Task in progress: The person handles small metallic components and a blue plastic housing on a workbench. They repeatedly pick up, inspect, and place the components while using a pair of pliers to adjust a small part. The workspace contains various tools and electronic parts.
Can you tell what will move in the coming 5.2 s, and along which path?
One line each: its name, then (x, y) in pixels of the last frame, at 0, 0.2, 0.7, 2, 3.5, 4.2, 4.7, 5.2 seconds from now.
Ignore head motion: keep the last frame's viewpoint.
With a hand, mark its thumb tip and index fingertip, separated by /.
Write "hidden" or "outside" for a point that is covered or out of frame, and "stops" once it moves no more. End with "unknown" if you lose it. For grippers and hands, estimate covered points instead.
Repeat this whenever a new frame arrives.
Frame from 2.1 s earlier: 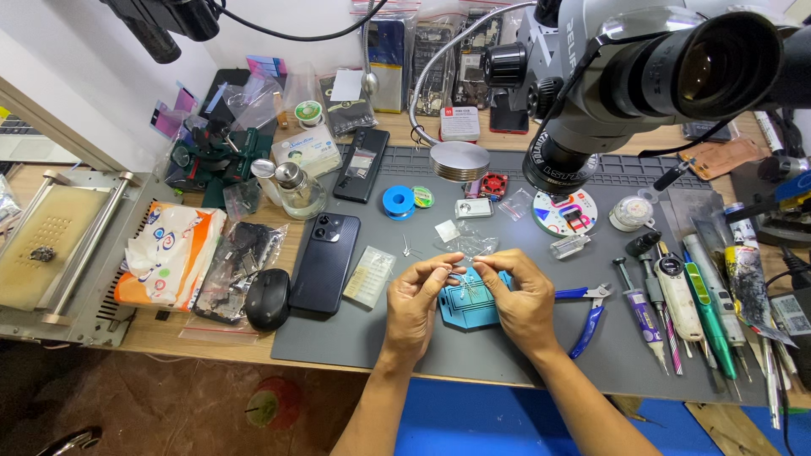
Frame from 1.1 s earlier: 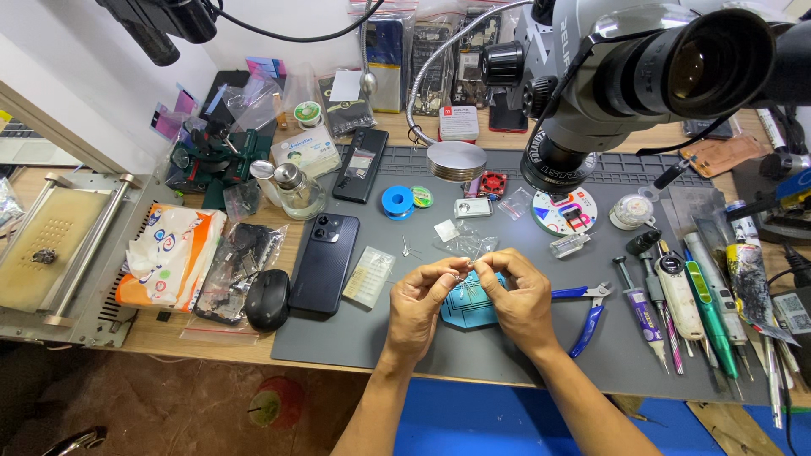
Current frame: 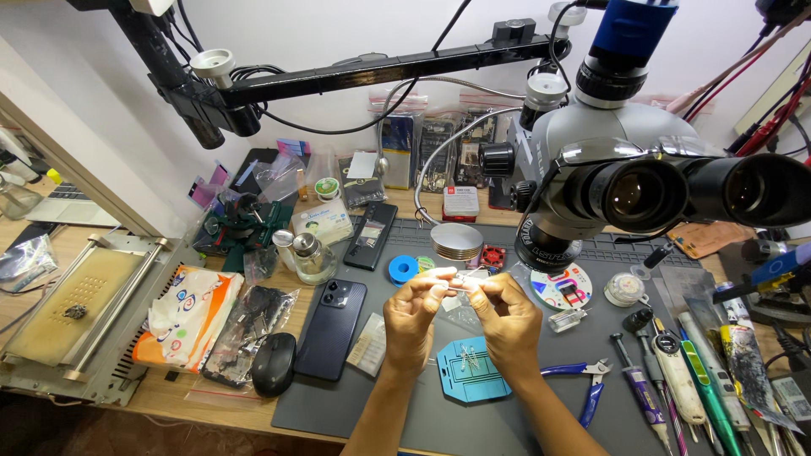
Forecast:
left hand: (444, 287)/(449, 287) (441, 292)/(444, 288) (452, 301)/(457, 294) (446, 298)/(449, 291) (442, 291)/(445, 292) (447, 294)/(452, 295) (448, 295)/(450, 300) (440, 290)/(444, 291)

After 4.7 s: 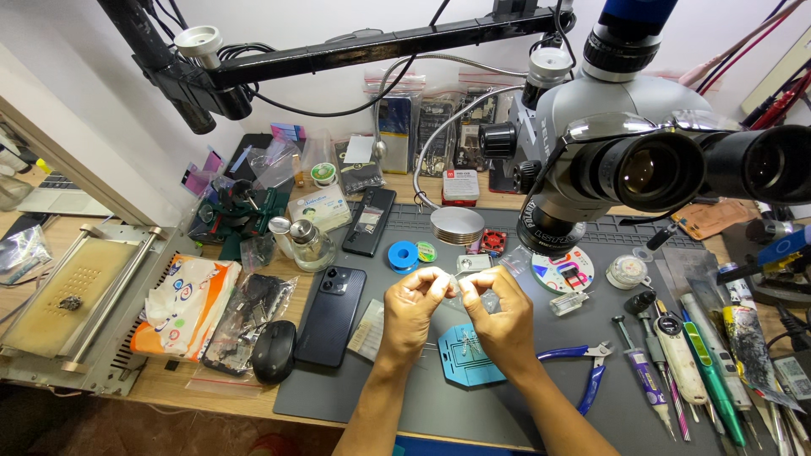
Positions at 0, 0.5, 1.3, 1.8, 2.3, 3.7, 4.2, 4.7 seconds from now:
small metal component with wire leads: (455, 280) (450, 277) (473, 320) (482, 325) (488, 336) (486, 346) stops
left hand: (448, 281)/(451, 286) (440, 276)/(444, 277) (470, 317)/(471, 315) (474, 328)/(477, 327) (486, 336)/(486, 335) (485, 349)/(488, 338) (475, 341)/(480, 336) (473, 342)/(479, 343)
right hand: (467, 285)/(467, 293) (468, 284)/(462, 279) (480, 326)/(483, 330) (503, 337)/(504, 323) (494, 338)/(496, 350) (488, 344)/(488, 356) (485, 346)/(484, 356) (481, 350)/(483, 361)

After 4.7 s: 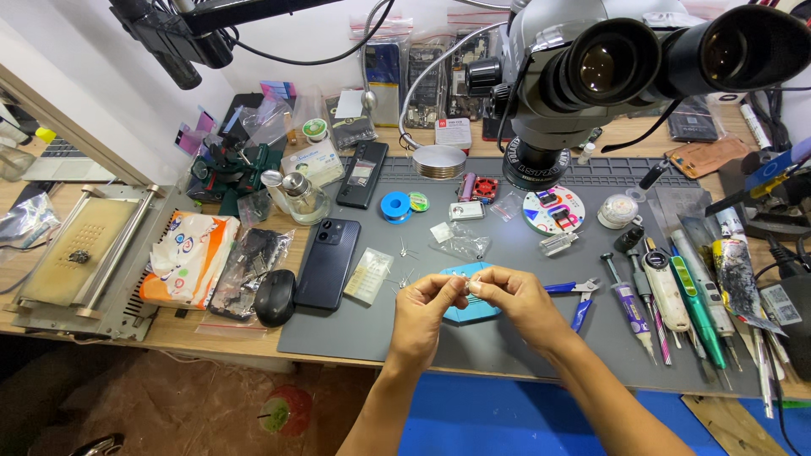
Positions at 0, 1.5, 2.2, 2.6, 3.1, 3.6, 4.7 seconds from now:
right hand: (465, 283)/(467, 294) (475, 288)/(472, 283) (474, 292)/(472, 294) (482, 287)/(475, 291) (465, 287)/(464, 278) (465, 290)/(463, 288) (461, 287)/(458, 288)

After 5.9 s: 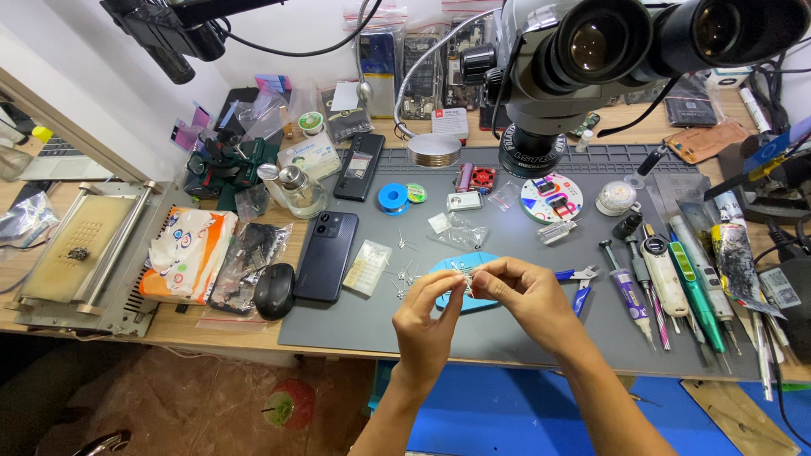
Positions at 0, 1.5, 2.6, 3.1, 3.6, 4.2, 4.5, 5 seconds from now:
small metal component with wire leads: (468, 277) (462, 282) (463, 294) (467, 309) (465, 288) (468, 290) (465, 289) (470, 296)
left hand: (464, 285)/(461, 280) (456, 285)/(458, 282) (459, 298)/(459, 296) (466, 306)/(468, 309) (457, 286)/(462, 292) (465, 292)/(465, 280) (462, 295)/(462, 284) (463, 293)/(467, 291)
right hand: (478, 279)/(471, 281) (471, 282)/(472, 293) (483, 287)/(466, 289) (473, 304)/(470, 302) (470, 294)/(467, 284) (476, 290)/(472, 287) (475, 293)/(471, 288) (474, 297)/(476, 292)

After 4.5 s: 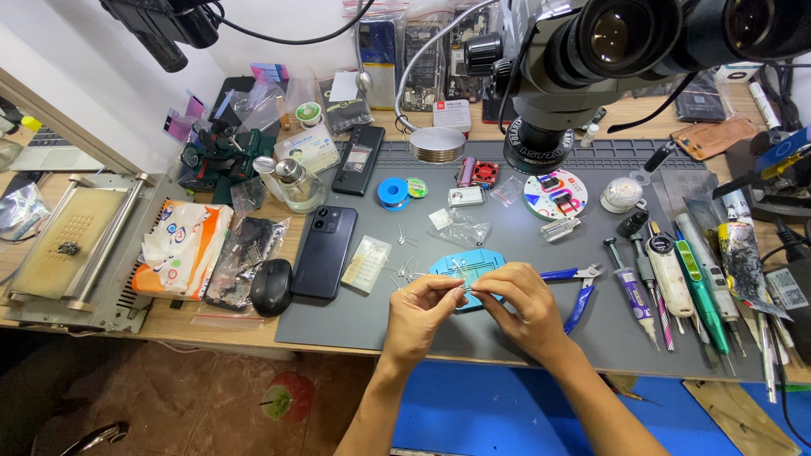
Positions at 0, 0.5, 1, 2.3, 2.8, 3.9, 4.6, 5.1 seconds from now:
small metal component with wire leads: (466, 288) (474, 295) (475, 293) (462, 295) (469, 315) (464, 315) (470, 311) (474, 307)
left hand: (463, 293)/(463, 282) (464, 292)/(468, 289) (464, 293)/(467, 291) (455, 292)/(457, 292) (465, 306)/(468, 301) (460, 301)/(463, 293) stops
right hand: (477, 292)/(473, 287) (475, 296)/(477, 291) (474, 295)/(475, 290) (469, 299)/(466, 290) (471, 309)/(473, 308) (470, 310)/(468, 310) (474, 306)/(471, 310) (477, 302)/(473, 310)

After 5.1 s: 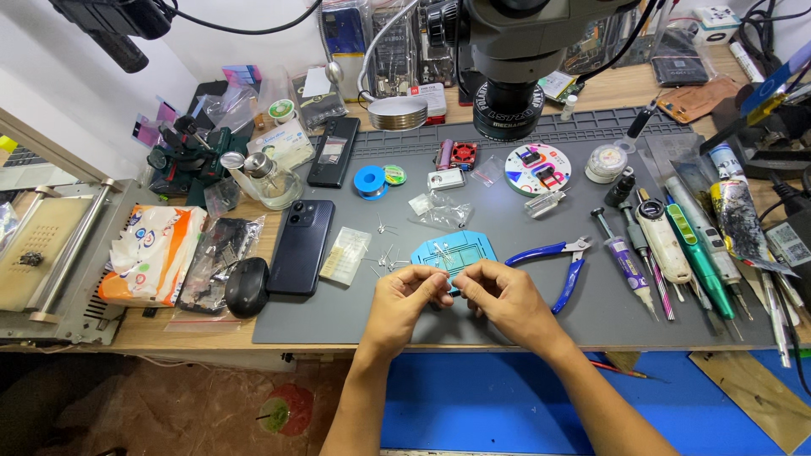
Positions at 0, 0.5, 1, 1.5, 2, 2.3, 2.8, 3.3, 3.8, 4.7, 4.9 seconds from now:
small metal component with wire leads: (451, 282) (450, 287) (377, 271) (374, 264) stops
small metal component with wire leads: (440, 250) (440, 250) (440, 250) (440, 250) (440, 244) (437, 248) (424, 203) (445, 235) (444, 246) stops
left hand: (441, 276)/(447, 273) (454, 292)/(453, 270) (338, 272)/(343, 259) (372, 268)/(379, 257) (429, 242)/(438, 241) (433, 242)/(432, 239) (415, 200)/(422, 194) (435, 236)/(436, 229) (445, 252)/(446, 243) (445, 255)/(444, 248) (441, 255)/(443, 252)
right hand: (459, 281)/(456, 290) (457, 285)/(457, 294) (410, 255)/(415, 258) (464, 241)/(460, 236) (452, 248)/(453, 242) (453, 249)/(457, 244) (463, 221)/(460, 221) (465, 224)/(460, 213) (447, 244)/(444, 243) (450, 248)/(448, 250) (449, 249)/(449, 252)

